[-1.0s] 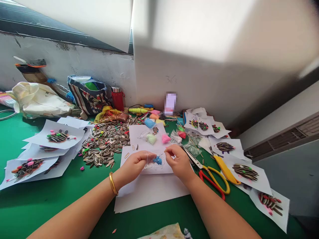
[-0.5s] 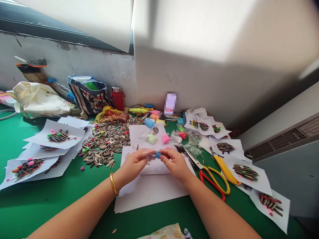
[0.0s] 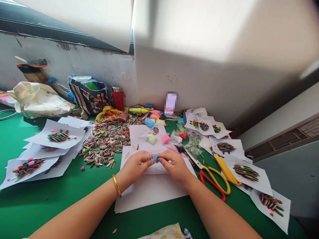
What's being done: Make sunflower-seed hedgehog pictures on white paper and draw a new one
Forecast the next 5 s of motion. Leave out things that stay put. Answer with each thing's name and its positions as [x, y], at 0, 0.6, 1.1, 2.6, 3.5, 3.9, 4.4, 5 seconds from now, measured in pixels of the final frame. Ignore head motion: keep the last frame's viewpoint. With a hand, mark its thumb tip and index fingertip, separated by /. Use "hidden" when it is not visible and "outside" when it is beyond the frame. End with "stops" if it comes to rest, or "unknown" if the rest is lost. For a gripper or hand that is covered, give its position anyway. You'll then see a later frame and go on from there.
small blue clay lump: [156, 158] [155, 158] [158, 156] [155, 155] [154, 156] [152, 153] [141, 146] [144, 151]
small clear plastic wrapper: [153, 159] [153, 159] [156, 158] [156, 156] [158, 157] [160, 156] [161, 152] [161, 143]
left hand: [154, 161]/[158, 161] [155, 161]/[157, 162] [155, 158]/[157, 160] [153, 158]/[154, 154] [154, 159]/[156, 154] [149, 154]/[151, 152] [141, 144]/[141, 138] [144, 146]/[149, 151]
right hand: [159, 159]/[155, 158] [158, 160]/[155, 161] [164, 155]/[161, 158] [163, 155]/[160, 154] [162, 157]/[161, 156] [164, 154]/[164, 154] [166, 149]/[168, 148] [170, 146]/[170, 138]

